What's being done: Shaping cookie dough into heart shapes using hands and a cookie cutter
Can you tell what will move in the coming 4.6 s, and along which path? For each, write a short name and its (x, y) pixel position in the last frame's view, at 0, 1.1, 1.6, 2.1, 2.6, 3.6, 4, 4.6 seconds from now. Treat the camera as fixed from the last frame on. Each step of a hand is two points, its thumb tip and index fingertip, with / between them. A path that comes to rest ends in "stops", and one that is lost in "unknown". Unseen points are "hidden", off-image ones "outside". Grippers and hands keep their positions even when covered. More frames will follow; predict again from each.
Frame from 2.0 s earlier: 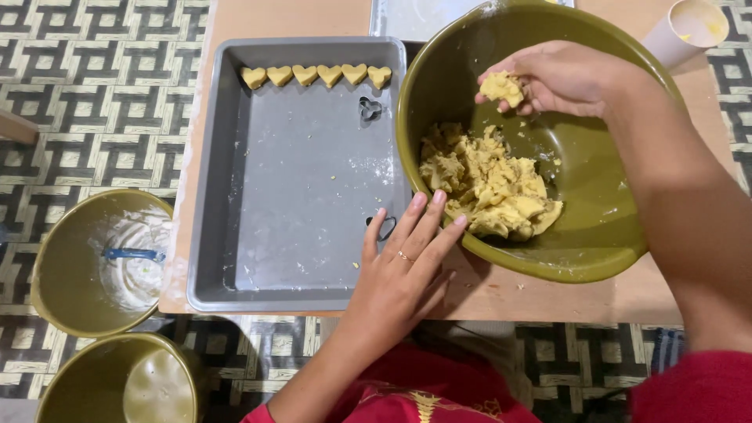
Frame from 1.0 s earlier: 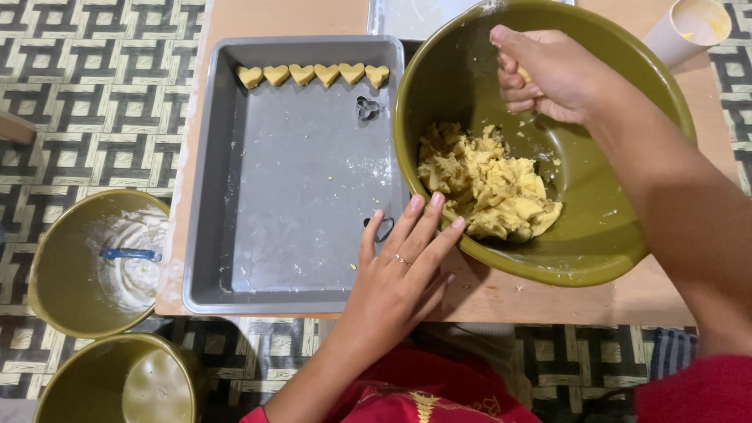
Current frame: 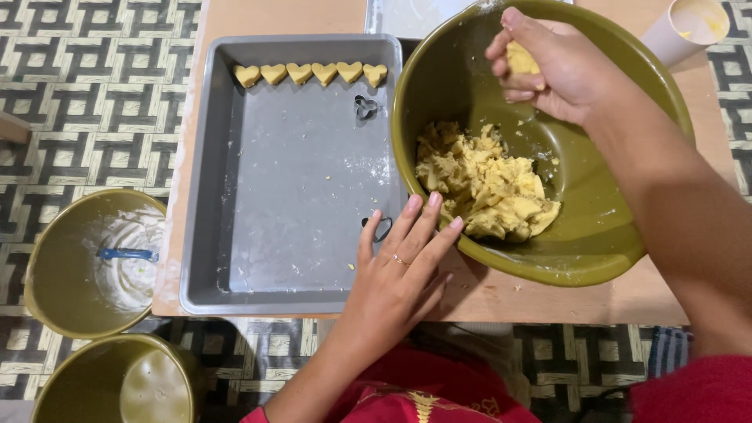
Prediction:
small yellow dough piece: (522, 60) (528, 55) (492, 49) (540, 33) (498, 42) (512, 29) (550, 22) outside
right hand: (503, 16)/(492, 57) (514, 4)/(511, 59) (491, 36)/(477, 32) outside/(508, 11) (499, 30)/(484, 18) (490, 50)/(504, 12) outside/(528, 31) outside

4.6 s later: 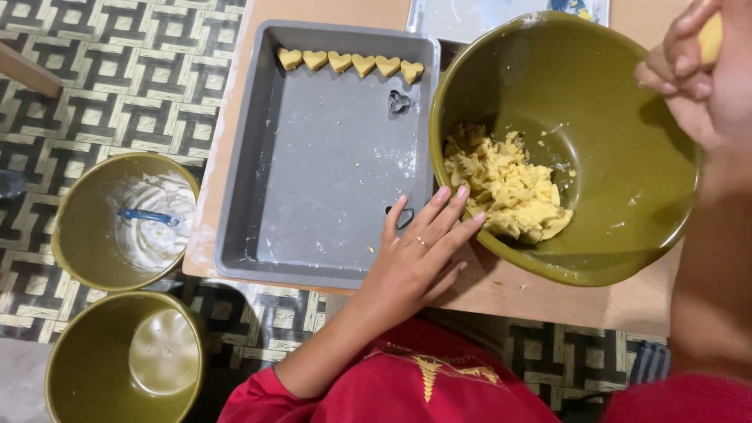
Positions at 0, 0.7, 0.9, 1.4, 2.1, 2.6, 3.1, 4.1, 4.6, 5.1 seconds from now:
small yellow dough piece: (710, 39) (624, 85) (643, 121) (666, 87) (604, 85) (663, 99) (599, 96) (592, 109) (577, 104) (587, 104)
right hand: outside/(690, 28) (637, 60)/(612, 48) (655, 46)/(642, 112) (727, 35)/(646, 83) (618, 73)/(588, 55) (691, 41)/(655, 104) (594, 86)/(576, 82) (578, 103)/(566, 100) (572, 109)/(557, 88) (588, 89)/(566, 87)

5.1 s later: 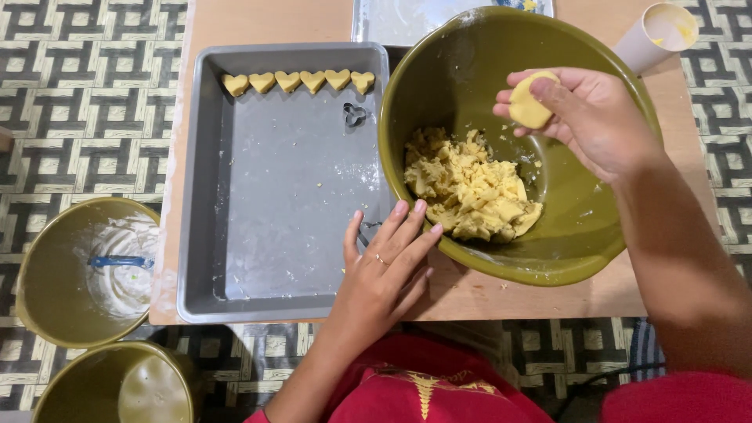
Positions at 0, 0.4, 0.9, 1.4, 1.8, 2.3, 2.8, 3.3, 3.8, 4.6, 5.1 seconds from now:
small yellow dough piece: (533, 100) (521, 100) (519, 101) (528, 98) (540, 92) (558, 85) (534, 117) (545, 112) (550, 108) (565, 104) (568, 101)
heart-shaped metal cookie cutter: (368, 233) (368, 233) (368, 233) (368, 233) (368, 233) (368, 233) (365, 228) (548, 119) (547, 113) (560, 99) (563, 98)
left hand: (425, 265)/(439, 229) (425, 265)/(439, 229) (425, 265)/(439, 229) (425, 265)/(439, 231) (427, 271)/(439, 232) (371, 253)/(361, 220) (366, 248)/(350, 226) (528, 135)/(536, 108) (528, 118)/(535, 103) (552, 111)/(567, 92) (550, 102)/(567, 90)
right hand: (531, 85)/(510, 85) (533, 88)/(506, 80) (518, 121)/(504, 75) (526, 105)/(511, 76) (546, 73)/(526, 67) (594, 76)/(539, 57) (592, 89)/(515, 87) (631, 71)/(533, 95) (638, 72)/(522, 77) (663, 70)/(542, 68) (674, 73)/(545, 66)

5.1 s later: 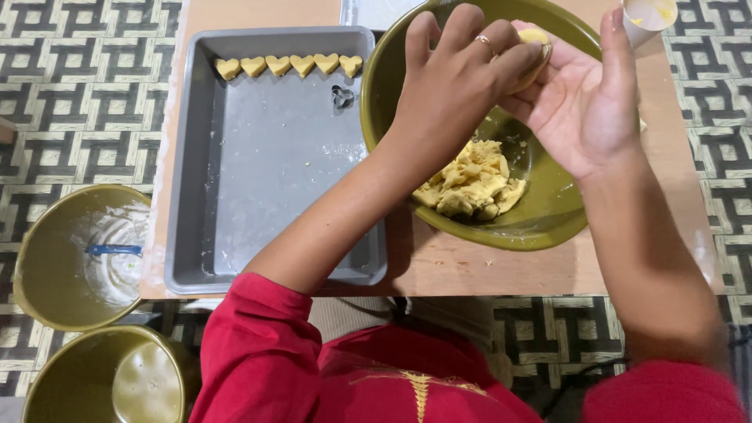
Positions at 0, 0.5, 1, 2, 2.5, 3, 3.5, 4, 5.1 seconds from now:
small yellow dough piece: (530, 58) (531, 54) (529, 53) (521, 47) (516, 58) (495, 65) (503, 73) (505, 72) hidden
heart-shaped metal cookie cutter: (530, 61) (531, 56) (527, 55) (519, 48) (515, 58) (495, 62) (504, 72) (505, 69) (366, 142)
left hand: (515, 62)/(529, 47) (517, 42)/(535, 28) (525, 82)/outside (504, 68)/(513, 6) (495, 93)/(511, 10) (477, 85)/(487, 15) (476, 67)/(509, 22) (488, 77)/(513, 15) (345, 138)/(336, 119)
right hand: (620, 18)/(509, 27) (606, 18)/(522, 23) (548, 44)/(532, 27) (522, 74)/(524, 17) (545, 47)/(527, 31) (529, 51)/(510, 42) (504, 76)/(515, 48) (523, 54)/(510, 52) (372, 134)/(374, 108)

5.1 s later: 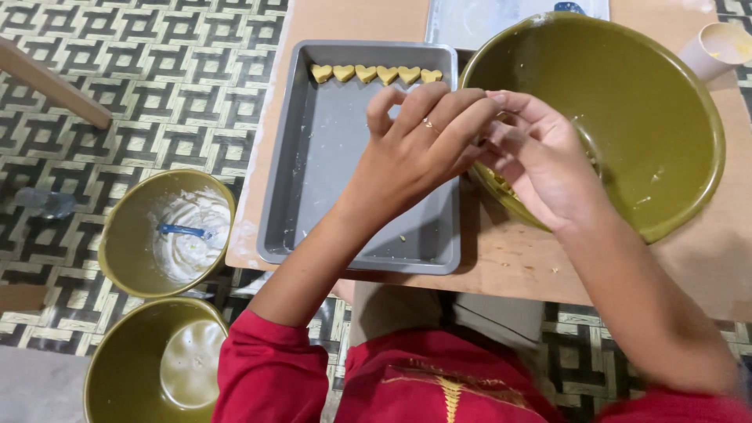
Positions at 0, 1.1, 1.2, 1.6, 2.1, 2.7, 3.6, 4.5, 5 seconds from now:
small yellow dough piece: hidden (343, 130) (337, 111) (312, 85) (306, 95) (309, 93) (307, 87) (320, 85) (320, 85)
heart-shaped metal cookie cutter: (492, 127) (297, 146) (300, 156) (308, 168) (310, 173) (314, 172) (319, 173) (416, 214) hidden
left hand: (483, 118)/(491, 97) (311, 161)/(257, 124) (315, 171)/(263, 135) (319, 181)/(277, 144) (320, 188)/(281, 149) (323, 188)/(284, 148) (327, 188)/(292, 150) (408, 232)/(419, 189) (481, 206)/(502, 170)
right hand: (490, 124)/(491, 103) (360, 131)/(354, 118) (355, 112)/(347, 100) (324, 79)/(319, 77) (324, 89)/(315, 86) (322, 99)/(325, 85) (322, 94)/(324, 84) (545, 89)/(520, 79) (506, 145)/(504, 136)

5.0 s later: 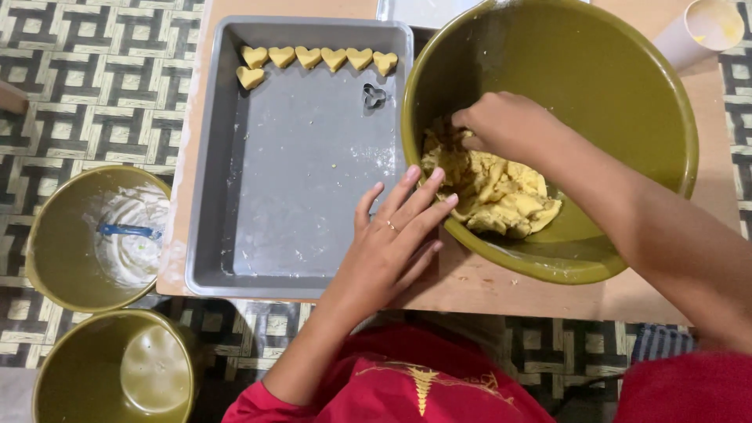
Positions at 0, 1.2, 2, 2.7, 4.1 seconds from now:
small yellow dough lump: hidden (480, 104) (465, 124) hidden (463, 156)
right hand: (469, 146)/(469, 134) (482, 108)/(479, 100) (463, 129)/(471, 129) (478, 144)/(445, 125) (469, 168)/(461, 159)

